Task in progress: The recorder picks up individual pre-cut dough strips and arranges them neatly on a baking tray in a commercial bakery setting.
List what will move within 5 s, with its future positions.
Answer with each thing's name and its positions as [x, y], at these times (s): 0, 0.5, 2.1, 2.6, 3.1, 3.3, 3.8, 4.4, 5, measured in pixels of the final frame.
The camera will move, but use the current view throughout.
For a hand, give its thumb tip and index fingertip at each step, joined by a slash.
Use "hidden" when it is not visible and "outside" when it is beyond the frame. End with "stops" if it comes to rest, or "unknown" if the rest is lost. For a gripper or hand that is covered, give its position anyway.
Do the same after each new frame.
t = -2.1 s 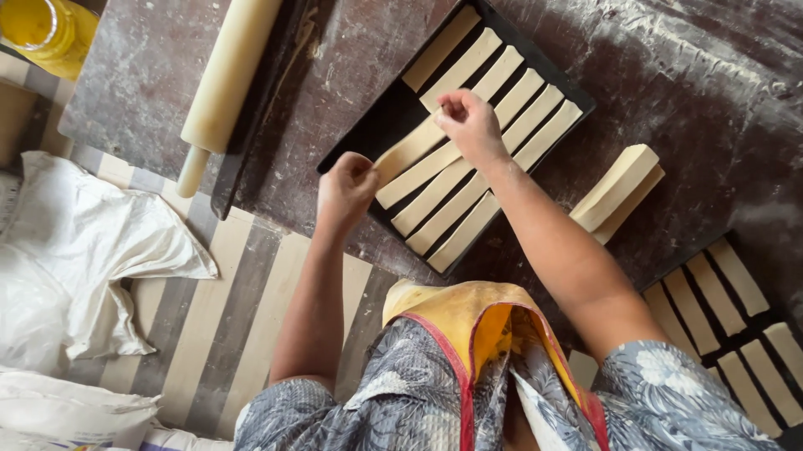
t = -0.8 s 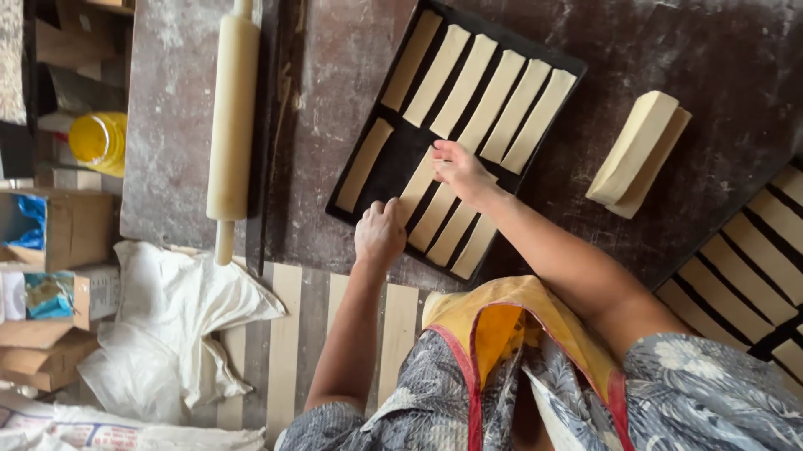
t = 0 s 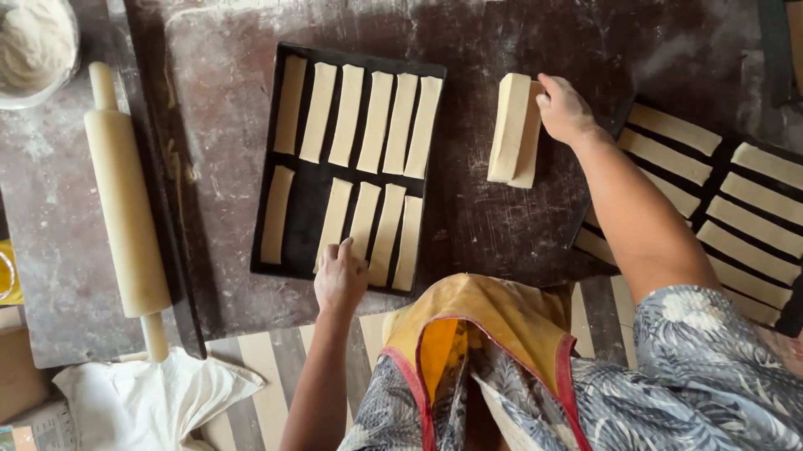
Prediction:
black baking tray: [349, 169] [349, 169] [284, 193] [314, 175] [357, 148] [411, 118] [655, 170] [724, 198] [726, 212]
dough strip: [529, 135] [530, 142] [657, 176] stops
left hand: [362, 265]/[349, 240] [383, 256]/[376, 241] [256, 279]/[243, 289] unknown
right hand: [539, 93]/[544, 70] [545, 118]/[547, 112] [450, 231]/[445, 224] [421, 265]/[422, 250] [435, 228]/[459, 211] [480, 206]/[494, 196] [635, 276]/[631, 273] [689, 270]/[686, 275] [535, 220]/[540, 195]

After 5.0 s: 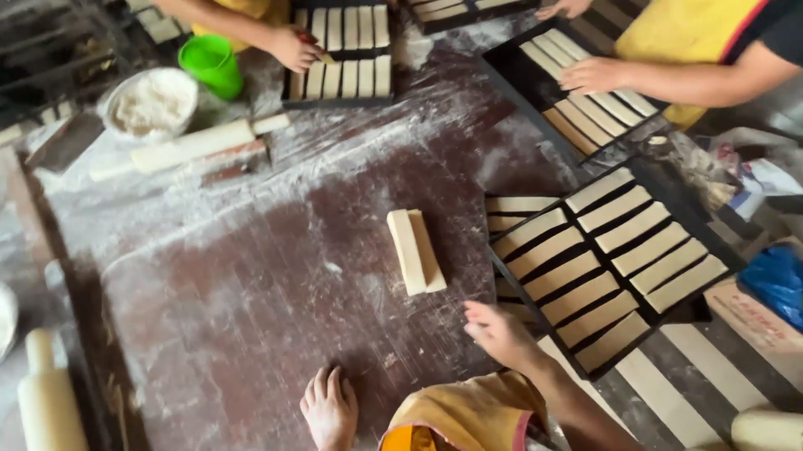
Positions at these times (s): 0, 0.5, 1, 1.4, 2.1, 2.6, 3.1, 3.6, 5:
right hand: [477, 326]/[475, 302] [438, 376]/[450, 313] [436, 380]/[450, 311] stops

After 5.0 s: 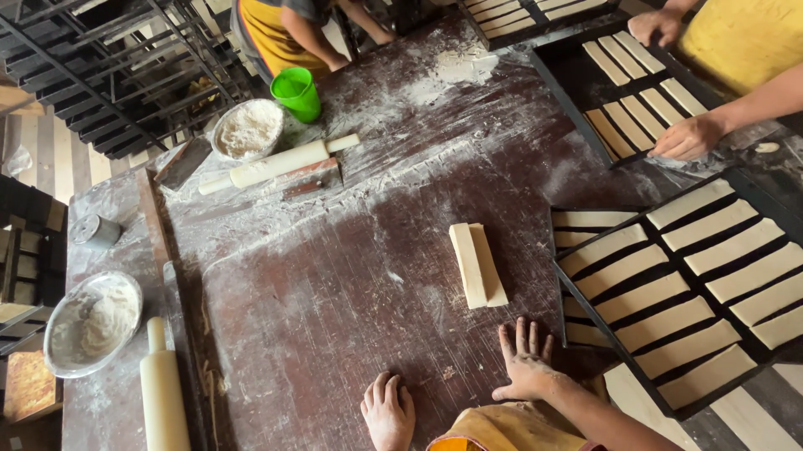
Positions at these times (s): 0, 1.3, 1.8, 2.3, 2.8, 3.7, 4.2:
black baking tray: hidden [261, 135] [300, 299] [345, 373] [359, 368] [377, 378] [381, 364]
left hand: [404, 388]/[395, 375] [265, 197]/[259, 184] [289, 422]/[269, 387] [279, 447]/[276, 408] [303, 431]/[294, 408] [450, 445]/[441, 411] [451, 409]/[441, 387]
right hand: [496, 400]/[505, 325] [521, 308]/[515, 299] [488, 303]/[481, 293] [473, 344]/[468, 337] [477, 292]/[470, 282] [483, 236]/[479, 224] [473, 248]/[467, 238]

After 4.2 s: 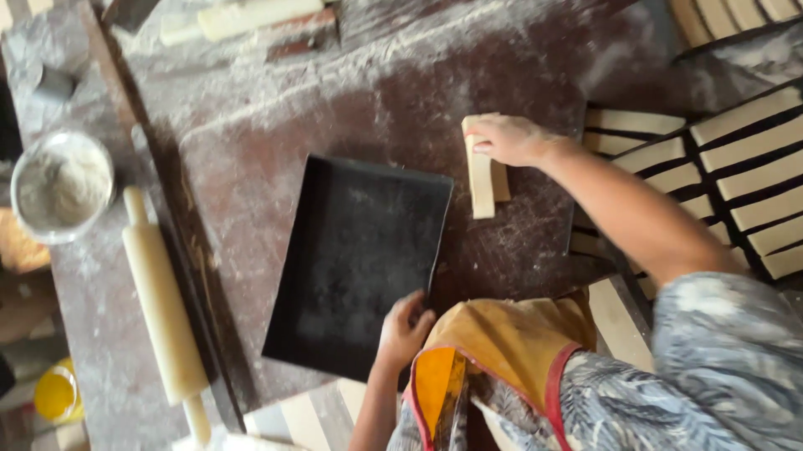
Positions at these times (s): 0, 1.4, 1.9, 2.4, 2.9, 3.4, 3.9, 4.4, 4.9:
dough strip: hidden hidden hidden hidden [349, 249] [326, 234] stops
dough strip: [481, 172] [390, 231] [374, 248] [365, 243] [345, 240] [328, 234] [336, 226] [312, 219] [312, 219]
dough strip: hidden hidden hidden hidden hidden hidden [490, 173] [483, 178] [384, 232]
left hand: [430, 315]/[420, 293] [402, 256]/[403, 250] [398, 256]/[381, 240] [382, 252]/[369, 246] [358, 254]/[353, 252] [331, 256]/[328, 255] [337, 253]/[337, 253] [345, 284]/[344, 283] [389, 257]/[374, 231]
right hand: [473, 150]/[467, 138] [400, 194]/[403, 188] [380, 221]/[374, 217] [376, 208]/[377, 201] [364, 192]/[368, 186] [354, 177]/[348, 164] [484, 133]/[483, 114] [487, 138]/[489, 134] [371, 188]/[357, 172]

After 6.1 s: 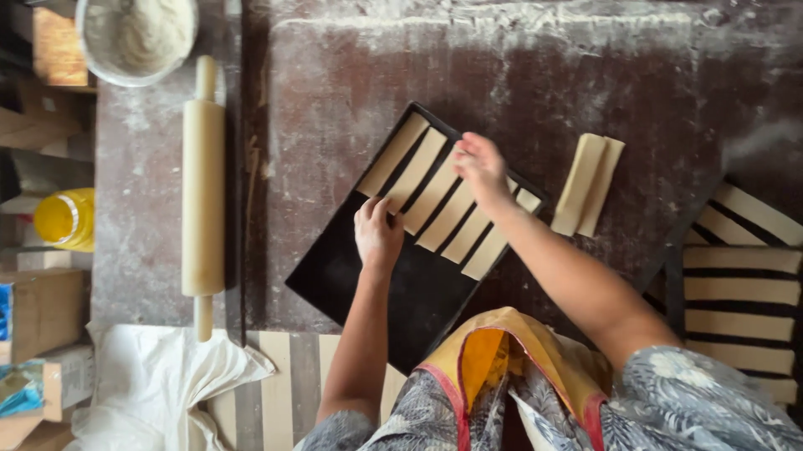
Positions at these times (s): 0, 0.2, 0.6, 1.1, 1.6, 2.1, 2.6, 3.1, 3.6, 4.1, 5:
dough strip: hidden hidden hidden hidden hidden hidden [416, 266] [417, 268] [420, 258] [420, 255] [399, 266]
dough strip: [578, 184] [578, 184] [573, 185] [560, 233] [437, 266] [410, 271] [407, 267] [396, 258] [382, 261] stops
dough strip: [602, 188] [602, 188] [602, 188] [602, 188] [602, 188] [602, 188] [602, 188] [602, 188] [602, 188] [602, 188] [567, 209]
left hand: [397, 215]/[390, 202] [426, 255]/[420, 243] [470, 284]/[478, 260] [485, 257]/[473, 234] [433, 276]/[426, 263] [422, 276]/[416, 259] [402, 275]/[399, 273] [383, 277]/[379, 271] [414, 294]/[407, 279] [417, 287]/[410, 276] [401, 282]/[402, 270]
right hand: [467, 155]/[469, 133] [567, 134]/[564, 125] [578, 152]/[584, 129] [563, 210]/[555, 198] [452, 220]/[455, 214] [423, 224]/[425, 218] [429, 224]/[432, 220] [424, 215]/[421, 208] [439, 242]/[428, 234] [453, 250]/[446, 247] [586, 164]/[590, 150]

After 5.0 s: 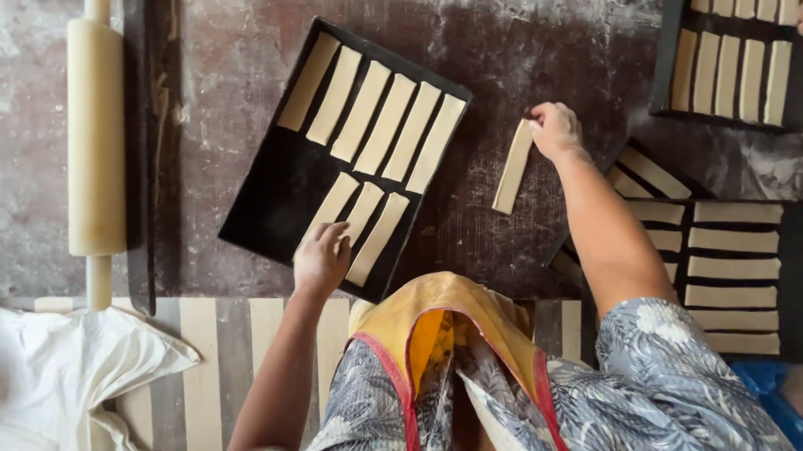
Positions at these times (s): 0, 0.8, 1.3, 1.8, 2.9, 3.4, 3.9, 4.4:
dough strip: [309, 81] [309, 81] [309, 81] [309, 81] [299, 75] [298, 77] [284, 107] [252, 170]
dough strip: [513, 167] [502, 189] [321, 176] [292, 174] [281, 196] stops
left hand: [345, 238]/[346, 225] [413, 253]/[414, 244] [313, 210]/[323, 205] [285, 205]/[268, 181] [277, 142]/[283, 119] [283, 125]/[286, 106] [268, 161]/[274, 140] [241, 216]/[246, 201]
right hand: [533, 121]/[537, 108] [517, 162]/[521, 152] [343, 143]/[335, 127] [425, 184]/[423, 169] [484, 209]/[481, 203] [483, 207]/[480, 202] stops

